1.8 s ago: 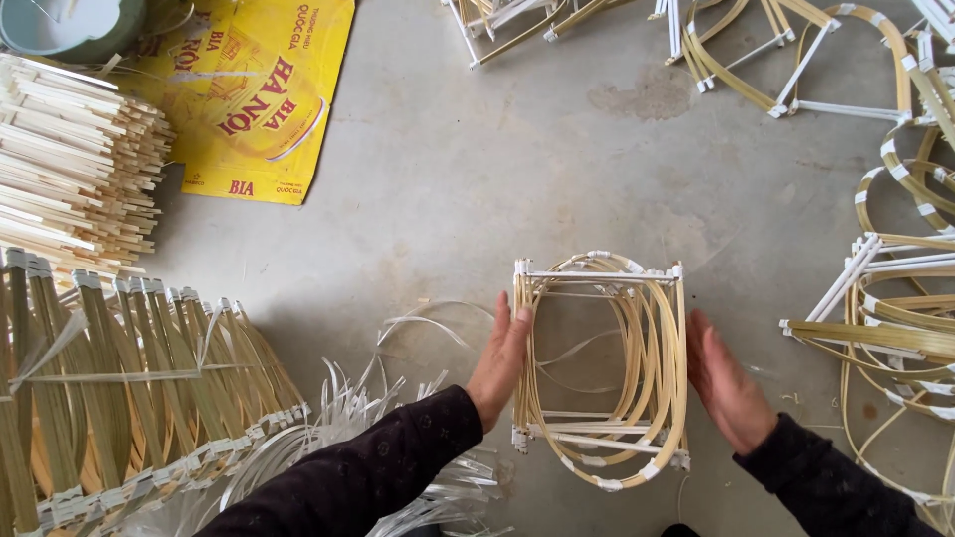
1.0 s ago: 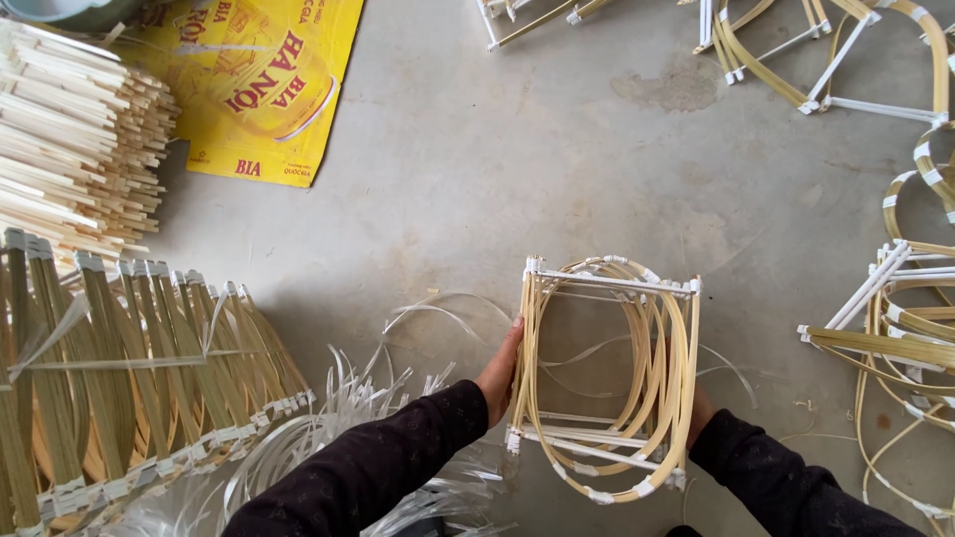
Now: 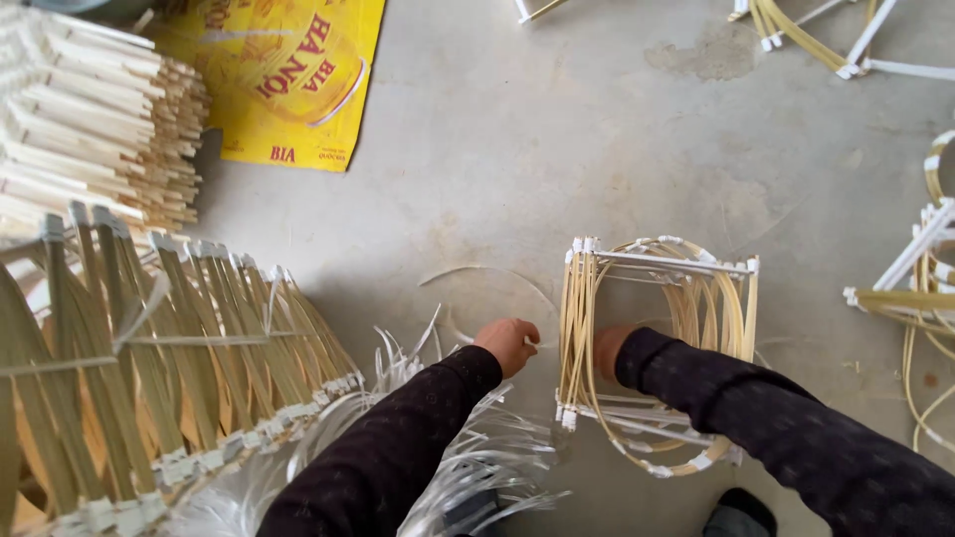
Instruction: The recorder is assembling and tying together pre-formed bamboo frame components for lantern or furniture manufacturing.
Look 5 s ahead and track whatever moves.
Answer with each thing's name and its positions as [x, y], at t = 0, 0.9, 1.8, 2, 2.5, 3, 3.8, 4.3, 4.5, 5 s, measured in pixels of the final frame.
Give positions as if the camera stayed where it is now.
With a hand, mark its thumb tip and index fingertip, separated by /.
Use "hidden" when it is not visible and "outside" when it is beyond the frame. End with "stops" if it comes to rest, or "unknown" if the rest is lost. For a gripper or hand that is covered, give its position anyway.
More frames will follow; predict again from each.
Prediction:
white plastic tie strip: [549, 348] [534, 350] [582, 337] [581, 350] [598, 332] [610, 355] [601, 338] [636, 313] [643, 322] [617, 337]
left hand: [531, 350]/[531, 346] [497, 324]/[513, 329] [451, 324]/[465, 321] [552, 336]/[562, 328] [591, 338]/[597, 334] [600, 382]/[621, 371] [556, 319]/[552, 343] [628, 332]/[622, 344] [633, 337]/[632, 341] [596, 336]/[598, 334]
right hand: [608, 366]/[586, 363] [597, 355]/[600, 344] [626, 340]/[612, 330] [606, 359]/[592, 340] [611, 338]/[597, 309] [617, 346]/[609, 349] [648, 317]/[649, 319] [641, 330]/[634, 320] [611, 343]/[610, 339] [621, 345]/[617, 333]

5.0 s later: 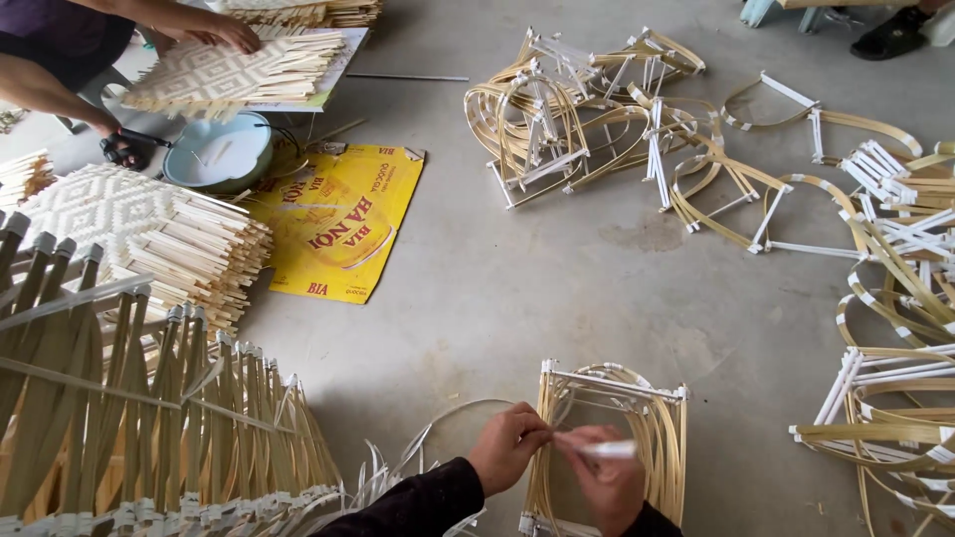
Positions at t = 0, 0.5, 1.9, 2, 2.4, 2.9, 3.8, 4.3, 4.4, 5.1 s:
white plastic tie strip: [560, 437] [548, 442] [538, 459] [542, 446] [536, 409] stops
white plastic tie strip: hidden hidden hidden hidden hidden [654, 512] [653, 458] [703, 461] [692, 452] [704, 454]
left hand: [543, 436]/[547, 437] [542, 445]/[538, 441] [529, 463]/[522, 457] [525, 466]/[517, 462] [597, 471]/[596, 450] [605, 443]/[602, 439] [631, 459]/[614, 463] [697, 505]/[691, 470] [692, 493]/[675, 484] [692, 484]/[684, 477]
right hand: [564, 445]/[560, 433] [556, 445]/[555, 440] [559, 447]/[557, 442] [562, 444]/[566, 440] [663, 422]/[660, 400] [674, 527]/[682, 519] [720, 460]/[710, 445] [723, 471]/[713, 446] [723, 460]/[710, 425] [775, 444]/[760, 447]

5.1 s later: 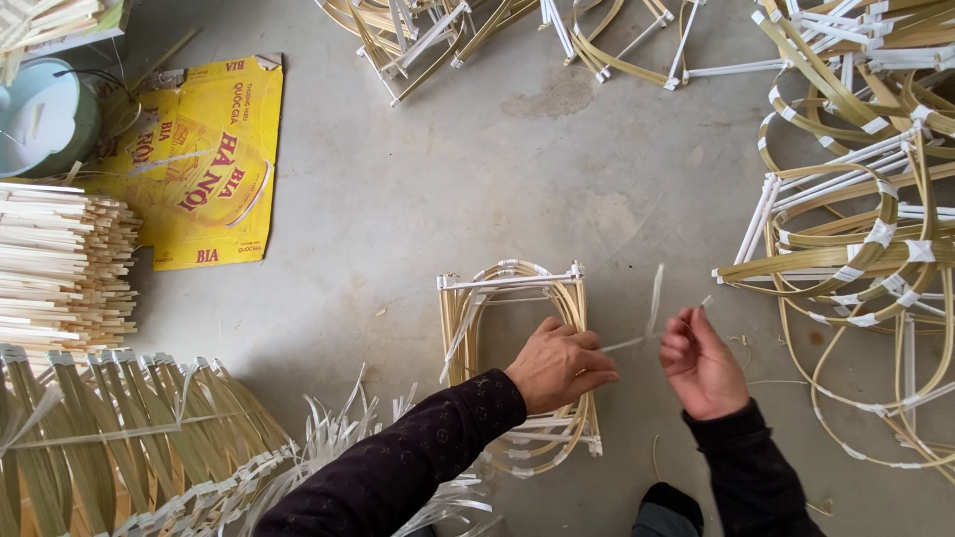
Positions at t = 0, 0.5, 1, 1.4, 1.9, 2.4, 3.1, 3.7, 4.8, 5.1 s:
white plastic tie strip: [627, 343] [622, 349] [605, 340] [587, 336] [587, 339] [623, 340] [617, 344] [598, 360] stops
left hand: [612, 381]/[607, 373] [608, 373]/[613, 368] [590, 369]/[594, 366] [562, 339]/[578, 349] [572, 347]/[553, 371] [621, 356]/[615, 360] [597, 367]/[599, 358] [595, 366]/[592, 366] [601, 383]/[589, 382] [587, 393]/[576, 388]
right hand: [699, 314]/[684, 320] [611, 357]/[610, 353] [631, 307]/[616, 321] [647, 292]/[635, 302] [619, 280]/[621, 294] [635, 350]/[619, 338] [611, 344]/[603, 338] [605, 347]/[596, 350] [614, 346]/[612, 338] [609, 325]/[619, 318]

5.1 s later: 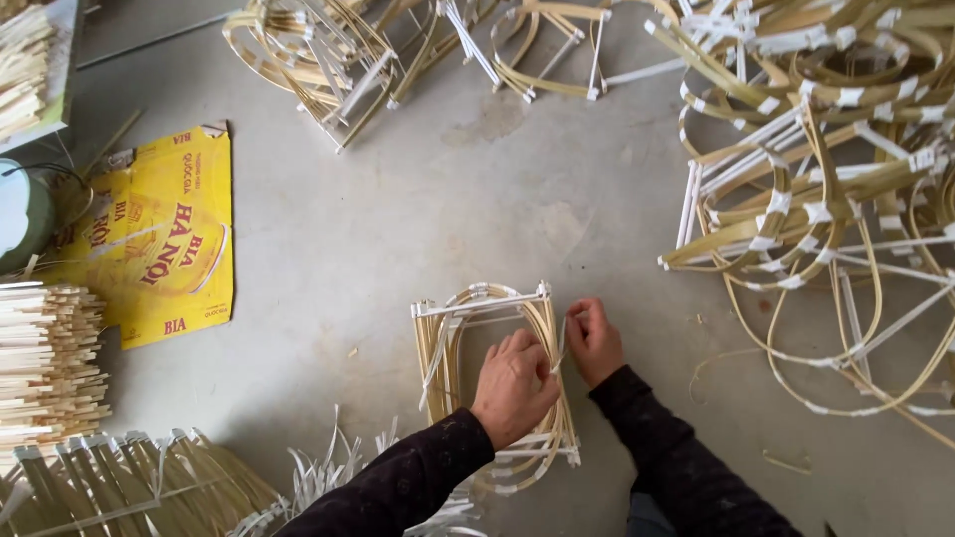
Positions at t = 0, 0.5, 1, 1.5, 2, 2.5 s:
stack of bamboo arch frames: [492, 385] [482, 338] [456, 316] [457, 309] [451, 299] [457, 300]
white plastic tie strip: [560, 351] [575, 364] [575, 364] [495, 396] [467, 371] [476, 377]
dark-bladed knife: hidden hidden hidden outside [761, 501] [482, 385]
left hand: [550, 385]/[539, 381] [500, 415]/[526, 347] [499, 420]/[499, 405] [485, 387]/[497, 388] [465, 392]/[477, 393] [479, 405]/[485, 414]
right hand: [571, 321]/[579, 313] [734, 415]/[741, 401] unknown

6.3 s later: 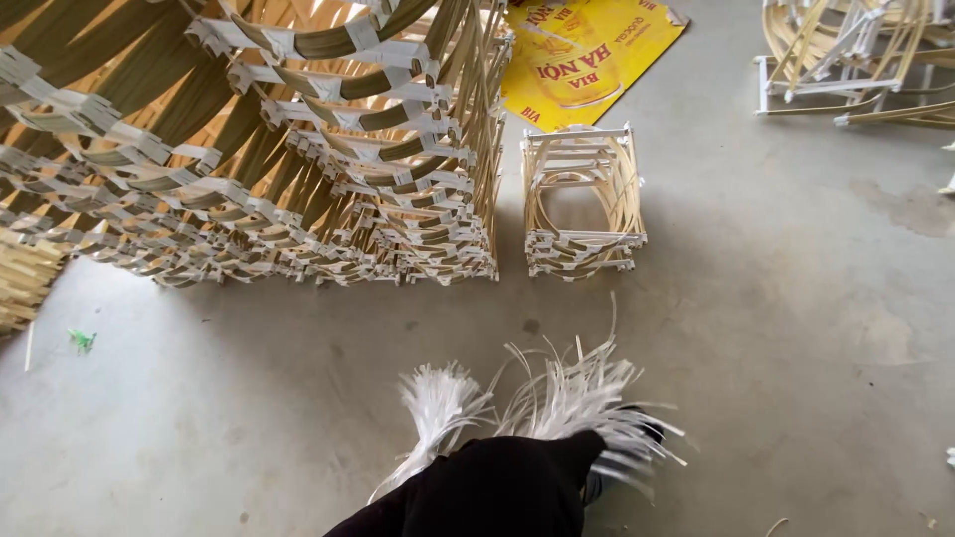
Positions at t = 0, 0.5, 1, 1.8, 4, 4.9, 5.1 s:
stack of bamboo arch frames: [582, 201] [582, 201] [582, 201] [553, 226] [567, 210] stops
long translucent plastic strip: hidden hidden hidden hidden outside [852, 477] [853, 463]
left hand: [506, 428]/[507, 410] [514, 316]/[494, 307] [493, 288]/[494, 291] [510, 257]/[480, 243] [699, 387]/[757, 322] [761, 389]/[751, 389] [761, 380]/[751, 380]

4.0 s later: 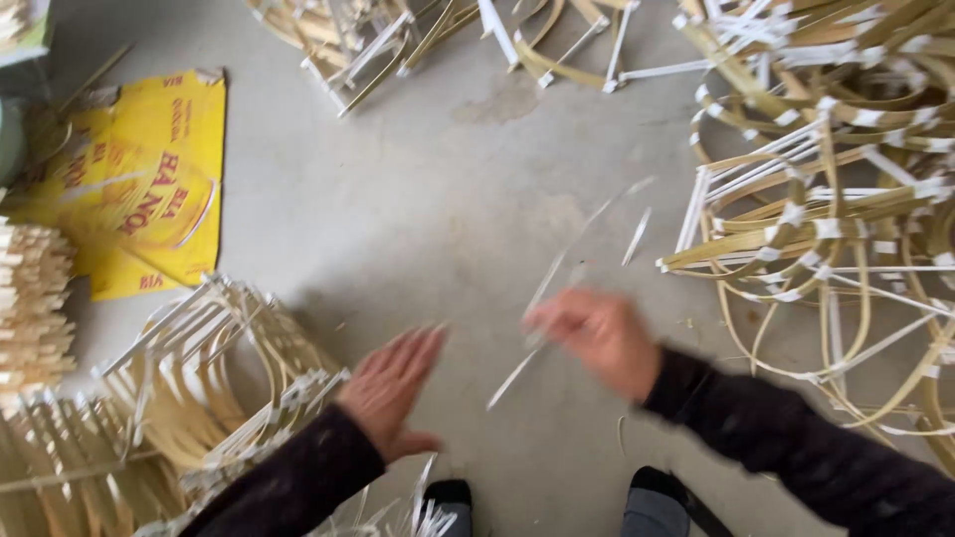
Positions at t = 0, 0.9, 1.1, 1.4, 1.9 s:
long translucent plastic strip: [540, 306] [594, 360] [589, 346] [593, 343] [552, 352]
single bamboo arch frame with white crossbar: [768, 239] [757, 220] [750, 224] [750, 188] [543, 357]
left hand: [430, 451]/[422, 349] [496, 357]/[495, 358] [493, 347]/[491, 348] [494, 351]/[493, 352] [480, 347]/[479, 346]
right hand: [558, 318]/[550, 320] [716, 271]/[733, 256] [714, 252]/[716, 245] [795, 207]/[790, 197] [579, 317]/[573, 298]

